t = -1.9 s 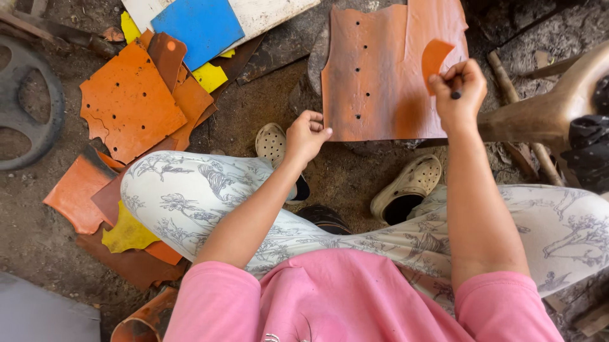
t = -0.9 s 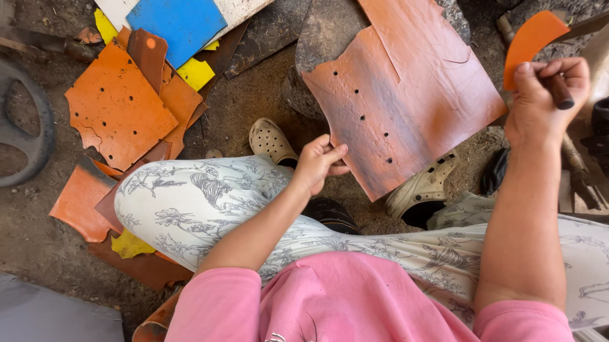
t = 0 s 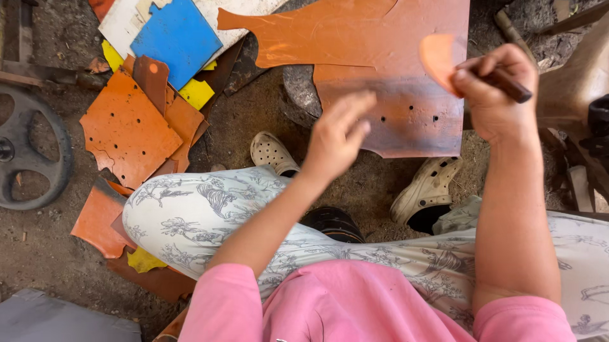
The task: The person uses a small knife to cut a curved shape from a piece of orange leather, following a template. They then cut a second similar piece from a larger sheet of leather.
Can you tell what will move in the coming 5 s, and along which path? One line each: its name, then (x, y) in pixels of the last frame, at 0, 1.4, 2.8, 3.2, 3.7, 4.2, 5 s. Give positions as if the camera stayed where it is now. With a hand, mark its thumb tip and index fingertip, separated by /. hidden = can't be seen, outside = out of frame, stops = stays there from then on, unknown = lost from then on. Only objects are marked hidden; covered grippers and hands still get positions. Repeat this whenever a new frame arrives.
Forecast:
small curved orange template: (438, 59) (371, 87) (377, 81) (380, 82) (376, 83) (374, 80) (378, 79)
thin knife with dark wooden handle: (500, 80) (411, 93) (470, 64) (457, 73) (411, 91) (408, 90) (454, 63)
left hand: (368, 127)/(376, 103) (353, 97)/(350, 78) (359, 88)/(365, 85) (360, 95)/(367, 87) (351, 97)/(359, 83) (350, 92)/(356, 79) (375, 98)/(384, 92)
right hand: (459, 76)/(477, 75) (397, 90)/(405, 87) (465, 49)/(465, 55) (443, 63)/(452, 63) (395, 84)/(409, 86) (389, 85)/(401, 86) (451, 40)/(439, 59)

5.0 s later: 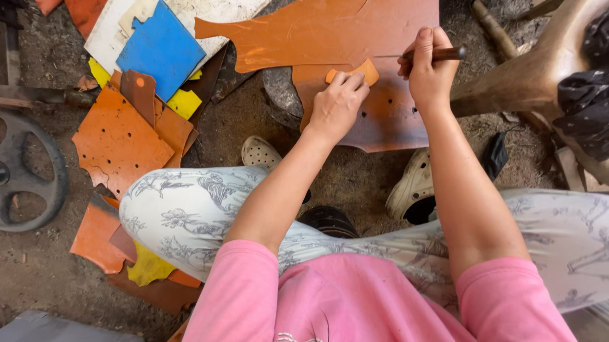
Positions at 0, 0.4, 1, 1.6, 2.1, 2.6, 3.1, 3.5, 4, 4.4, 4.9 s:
thin knife with dark wooden handle: (428, 55) (417, 55) (422, 73) (415, 103) (367, 105) (379, 101) (428, 74) (425, 56) (446, 38) (371, 37) (367, 31)
left hand: (356, 95)/(364, 89) (358, 91)/(366, 88) (358, 88)/(370, 79) (360, 79)/(366, 79) (351, 82)/(357, 83) (363, 79)/(353, 83) (364, 82)/(356, 88) (361, 84)/(353, 86) (365, 107)/(361, 94) (378, 103)/(373, 95) (379, 103)/(373, 96)
right hand: (423, 33)/(414, 52) (402, 35)/(406, 57) (403, 54)/(410, 75) (407, 76)/(407, 98) (355, 83)/(356, 99) (361, 81)/(367, 98) (407, 60)/(415, 81) (406, 43)/(413, 65) (425, 21)/(428, 39) (349, 32)/(363, 46) (346, 30)/(361, 42)

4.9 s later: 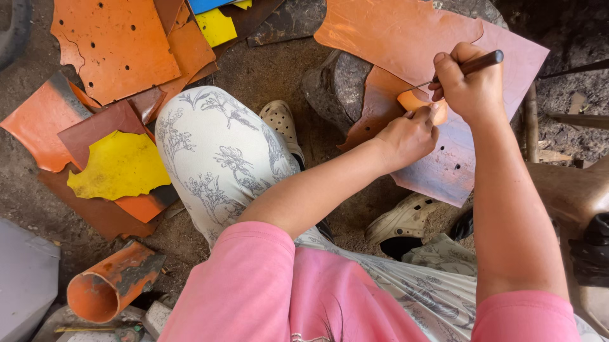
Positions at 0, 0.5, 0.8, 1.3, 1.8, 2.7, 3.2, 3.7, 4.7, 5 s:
small curved orange template: (421, 105) (419, 105) (417, 105) (418, 105) (419, 104) (418, 103) (423, 107) (388, 90) (368, 108) (372, 94)
thin knife with dark wooden handle: (459, 69) (470, 86) (472, 93) (493, 86) (507, 101) (484, 149) (467, 136) (401, 108) (470, 138) (446, 140)
left hand: (421, 137)/(419, 128) (417, 136)/(416, 128) (417, 133)/(417, 125) (415, 134)/(415, 127) (416, 130)/(416, 125) (415, 127)/(419, 118) (385, 95)/(398, 71) (379, 114)/(380, 88) (378, 126)/(364, 84) (370, 110)/(368, 79)
right hand: (440, 56)/(446, 76) (451, 68)/(455, 88) (453, 76)/(458, 97) (476, 71)/(482, 92) (493, 78)/(493, 99) (478, 123)/(474, 143) (463, 117)/(463, 115) (398, 111)/(401, 101) (462, 122)/(470, 126) (437, 128)/(444, 129)

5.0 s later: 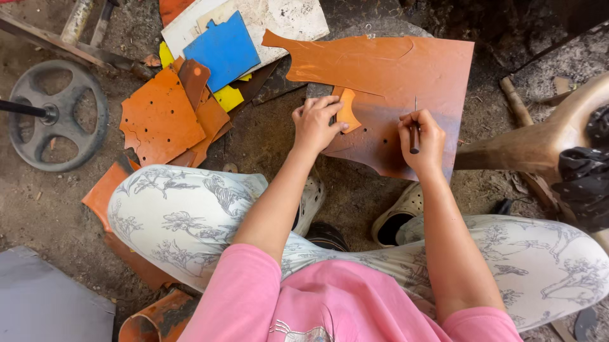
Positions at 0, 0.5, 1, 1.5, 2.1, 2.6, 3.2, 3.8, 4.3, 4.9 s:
small curved orange template: (346, 111) (345, 109) (350, 114) (352, 98) (353, 113) (349, 112) (337, 121) (347, 112) stops
thin knife with dark wooden handle: (415, 131) (353, 132) (368, 132) (389, 113) (386, 124) (377, 131) (346, 143) (377, 121) (438, 109) (401, 108)
left hand: (348, 124)/(340, 101) (328, 111)/(328, 99) (323, 111)/(324, 101) (344, 97)/(341, 88) (340, 120)/(339, 105) (337, 117)/(330, 98) (327, 111)/(324, 104) (339, 111)/(334, 92) (322, 103)/(318, 86) (357, 126)/(350, 104)
right hand: (405, 123)/(410, 122) (336, 133)/(351, 124) (366, 119)/(364, 127) (373, 99)/(383, 102) (370, 118)/(381, 116) (359, 130)/(373, 124) (342, 145)/(345, 140) (371, 117)/(375, 115) (431, 88)/(434, 93) (386, 89)/(392, 102)

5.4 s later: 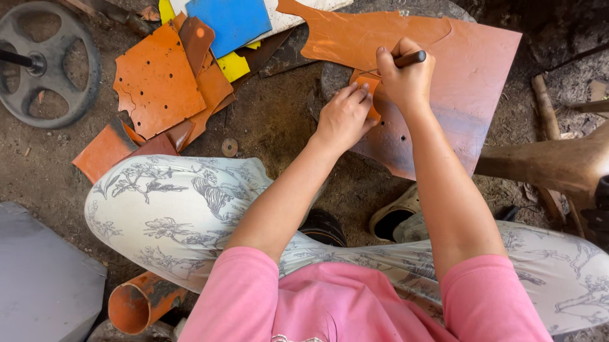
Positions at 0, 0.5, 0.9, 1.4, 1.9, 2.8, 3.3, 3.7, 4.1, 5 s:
small curved orange template: (369, 93) (369, 96) (370, 98) (369, 96) (372, 92) (370, 92) (370, 92) (371, 106) (368, 100) (374, 112)
thin knife with dark wooden handle: (400, 62) (397, 58) (398, 59) (419, 82) (415, 105) (418, 134) (401, 153) (394, 156) (376, 127) (422, 138)
left hand: (372, 123)/(368, 96) (372, 124)/(368, 97) (371, 126)/(367, 98) (373, 125)/(367, 95) (376, 122)/(370, 94) (373, 119)/(364, 95) (375, 116)/(363, 102) (369, 80)/(371, 82) (369, 86)/(374, 85) (369, 92)/(374, 91)
right hand: (384, 48)/(397, 67) (380, 48)/(394, 64) (380, 52)/(394, 62) (403, 67)/(414, 82) (404, 79)/(411, 97) (410, 112)/(414, 130) (394, 127)/(399, 144) (386, 128)/(389, 143) (367, 105)/(374, 120) (408, 120)/(414, 135)

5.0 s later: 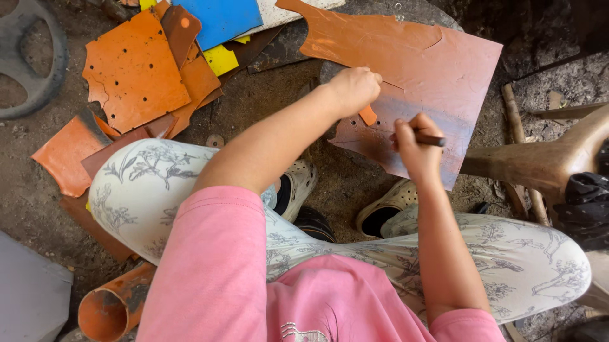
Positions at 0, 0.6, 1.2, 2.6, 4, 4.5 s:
small curved orange template: (366, 112) (366, 85) (365, 95) (363, 90) (359, 118) (359, 137)
thin knife with dark wooden handle: (414, 138) (412, 48) (378, 66) (421, 58) (482, 144) (443, 159)
left hand: (362, 93)/(367, 91) (383, 110)/(380, 93) (387, 118)/(383, 104) (374, 119)/(374, 106) (361, 115)/(369, 105) (355, 155)/(360, 130)
right hand: (401, 121)/(406, 135) (388, 45)/(400, 56) (359, 78)/(375, 80) (394, 58)/(403, 66) (472, 119)/(470, 124) (433, 139)/(437, 144)

